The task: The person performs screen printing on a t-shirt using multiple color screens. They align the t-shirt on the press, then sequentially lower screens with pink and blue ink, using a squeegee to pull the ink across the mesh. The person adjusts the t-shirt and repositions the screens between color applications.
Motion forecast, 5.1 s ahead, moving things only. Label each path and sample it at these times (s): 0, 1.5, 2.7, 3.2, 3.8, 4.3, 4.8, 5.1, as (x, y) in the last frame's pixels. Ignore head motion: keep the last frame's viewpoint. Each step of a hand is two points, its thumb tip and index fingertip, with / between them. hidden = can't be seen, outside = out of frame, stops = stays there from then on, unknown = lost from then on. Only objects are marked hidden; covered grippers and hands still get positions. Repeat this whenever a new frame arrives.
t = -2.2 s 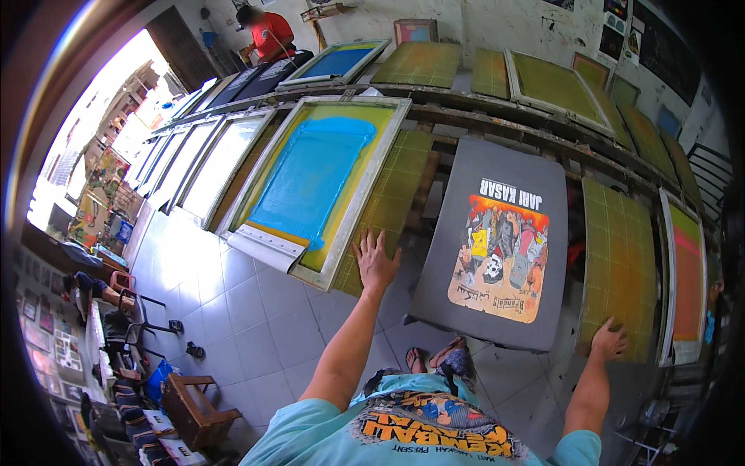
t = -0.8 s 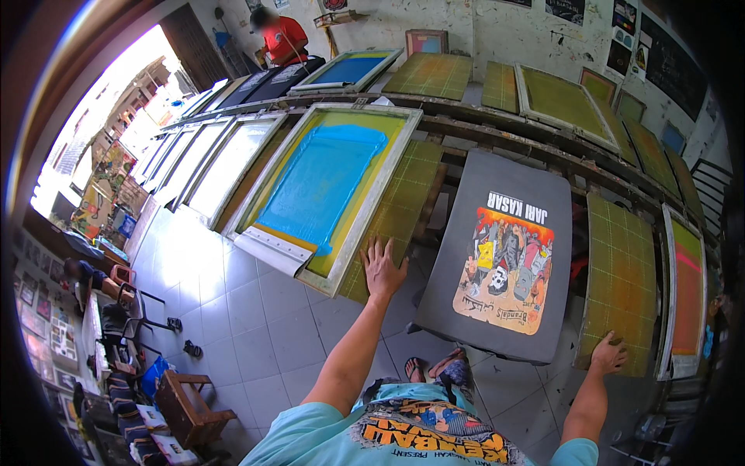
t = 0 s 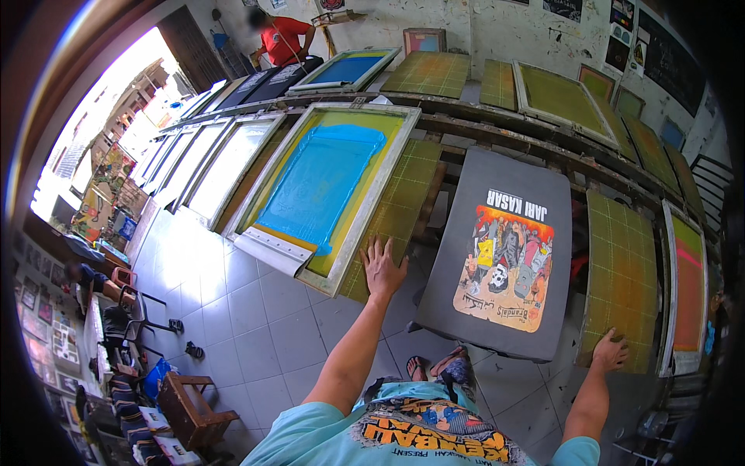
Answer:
left hand: (405, 258)/(389, 237) (405, 258)/(388, 237) (402, 258)/(385, 236) (406, 257)/(387, 237) (404, 254)/(384, 237) (284, 326)/(288, 321) (199, 284)/(202, 280) (232, 217)/(230, 214)

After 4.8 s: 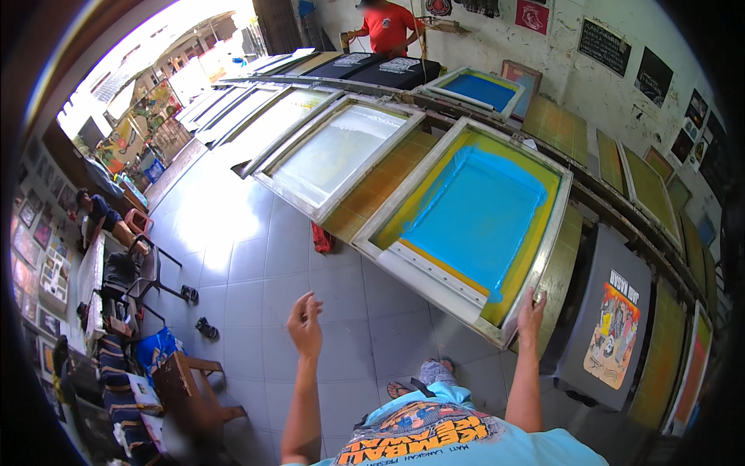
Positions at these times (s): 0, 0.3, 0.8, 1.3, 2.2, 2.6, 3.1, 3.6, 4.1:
screen frame with light blue ink: (475, 219) (474, 217) (479, 213) (431, 179) (198, 182) (154, 198) (132, 190) (147, 161) (155, 145)
metal squeegee for light blue ink: (434, 280) (436, 282) (441, 294) (394, 269) (182, 229) (156, 223) (134, 213) (142, 182) (151, 163)
left hand: (310, 299)/(312, 293) (365, 218)/(352, 210) (399, 211)/(385, 229) (343, 186)/(338, 203) (148, 225)/(156, 235) (118, 239)/(127, 249) (106, 227)/(112, 235) (119, 190)/(125, 195) (129, 171)/(133, 175)
right hand: (530, 289)/(541, 292) (539, 283)/(545, 293) (547, 286)/(546, 298) (541, 266)/(543, 278) (238, 156)/(248, 164) (189, 160)/(197, 166) (153, 164)/(162, 168) (163, 142)/(171, 146) (169, 129)/(174, 133)

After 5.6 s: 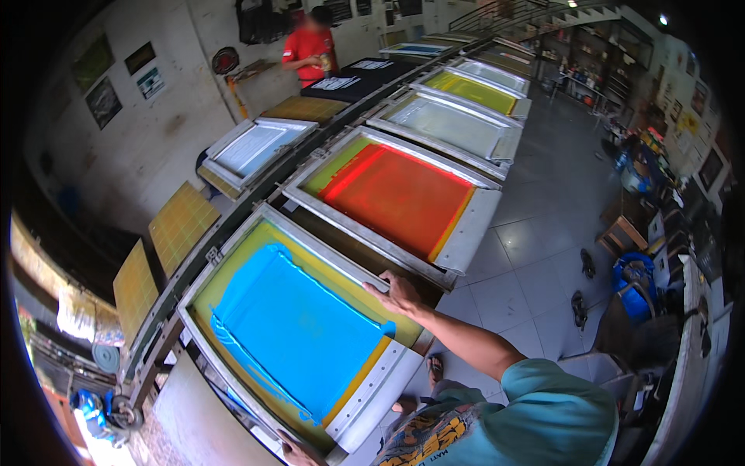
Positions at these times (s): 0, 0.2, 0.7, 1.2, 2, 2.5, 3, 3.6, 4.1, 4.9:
screen frame with light blue ink: (297, 330) (301, 331) (277, 320) (277, 320) (277, 320) hidden hidden hidden hidden hidden
left hand: (278, 427)/(295, 437) (277, 415)/(292, 425) (281, 410)/(287, 414) (383, 333)/(373, 329) (562, 164)/(563, 163) (570, 140)/(570, 140) (554, 123)/(553, 124) (556, 98)/(555, 99) (540, 84)/(538, 83) (504, 72)/(501, 69)
right hand: (365, 286)/(385, 279) (365, 286)/(383, 277) (388, 335)/(388, 296) (520, 325)/(523, 318) (572, 339)/(567, 345) (581, 290)/(578, 294) (577, 205)/(577, 211) (578, 215)/(577, 217) (581, 178)/(580, 181) (537, 80)/(539, 77)

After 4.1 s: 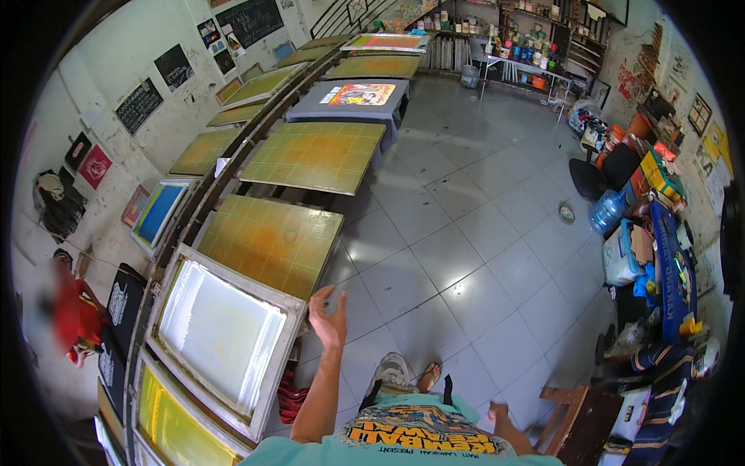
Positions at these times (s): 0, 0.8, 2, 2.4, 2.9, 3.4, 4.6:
left hand: (339, 294)/(333, 290) (272, 226)/(260, 227) (263, 254)/(250, 266) (261, 254)/(248, 269) (263, 249)/(247, 263) (265, 251)/(254, 262) (261, 250)/(252, 266)
right hand: (488, 402)/(486, 407) (389, 173)/(395, 157) (338, 151)/(333, 141) (336, 150)/(328, 139) (337, 149)/(330, 141) (339, 149)/(332, 140) (339, 147)/(335, 143)

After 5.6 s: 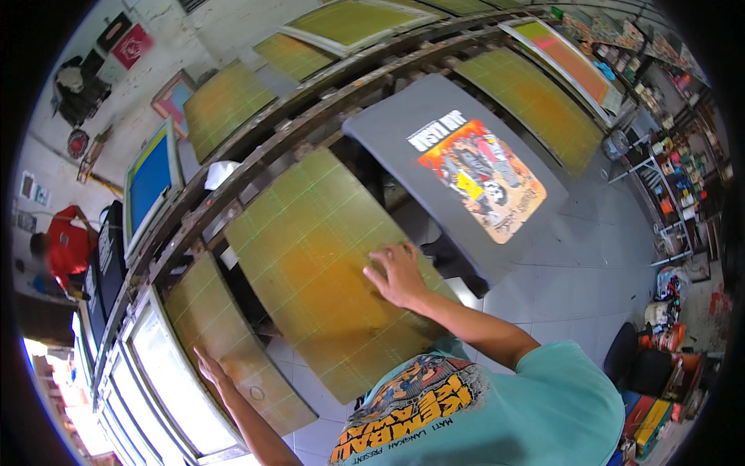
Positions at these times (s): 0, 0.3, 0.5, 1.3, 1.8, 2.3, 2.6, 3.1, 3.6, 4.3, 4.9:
screen frame with dark blue ink: (149, 183) (149, 183) (149, 183) (148, 192) (158, 203) (364, 244) (478, 231) (484, 173) (481, 174) (474, 173) (474, 173)
metal squeegee for dark blue ink: hidden (150, 219) (150, 219) (150, 219) (187, 256) (426, 353) (510, 323) (525, 243) (521, 246) (522, 247) (525, 216)
left hand: (191, 353)/(198, 351) (136, 326)/(137, 327) (110, 305)/(121, 304) (114, 252)/(126, 257) (127, 293)/(140, 286) (302, 385)/(319, 384) (411, 355)/(424, 366) (459, 280)/(465, 290) (449, 279)/(453, 290) (490, 267)/(467, 263) (496, 254)/(496, 230)
right hand: (363, 273)/(370, 254) (270, 233)/(281, 222) (212, 218)/(224, 207) (168, 158)/(189, 161) (232, 152)/(255, 169) (529, 257)/(519, 272) (587, 242)/(579, 262) (568, 171)/(558, 180) (569, 170)/(557, 180) (563, 227)/(552, 217) (556, 179)/(556, 179)

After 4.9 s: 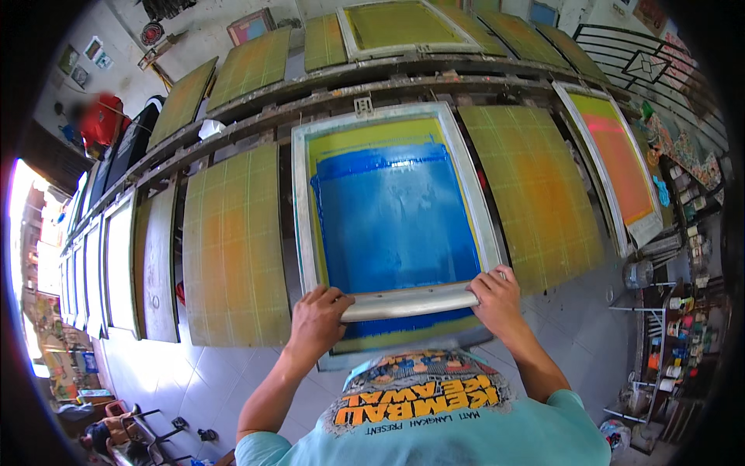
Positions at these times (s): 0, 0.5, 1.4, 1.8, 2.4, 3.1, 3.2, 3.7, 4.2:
screen frame with dark blue ink: (393, 221) (393, 221) (393, 221) (393, 221) (393, 221) (395, 234) (401, 232) (385, 227) (252, 288)
metal squeegee for dark blue ink: (407, 303) (375, 156) (417, 348) (396, 238) (401, 298) (412, 333) (415, 333) (414, 335) (315, 378)
left hand: (336, 318)/(348, 297) (319, 169)/(323, 158) (355, 367)/(363, 350) (336, 258)/(345, 241) (334, 316)/(340, 300) (309, 330)/(316, 350) (305, 324)/(313, 344) (302, 323)/(313, 334) (219, 404)/(231, 395)
right hand: (475, 286)/(473, 285) (429, 149)/(426, 145) (479, 331)/(477, 327) (459, 225)/(453, 222) (471, 286)/(464, 277) (502, 282)/(510, 282) (510, 275)/(513, 276) (515, 265)/(507, 273) (352, 286)/(361, 272)

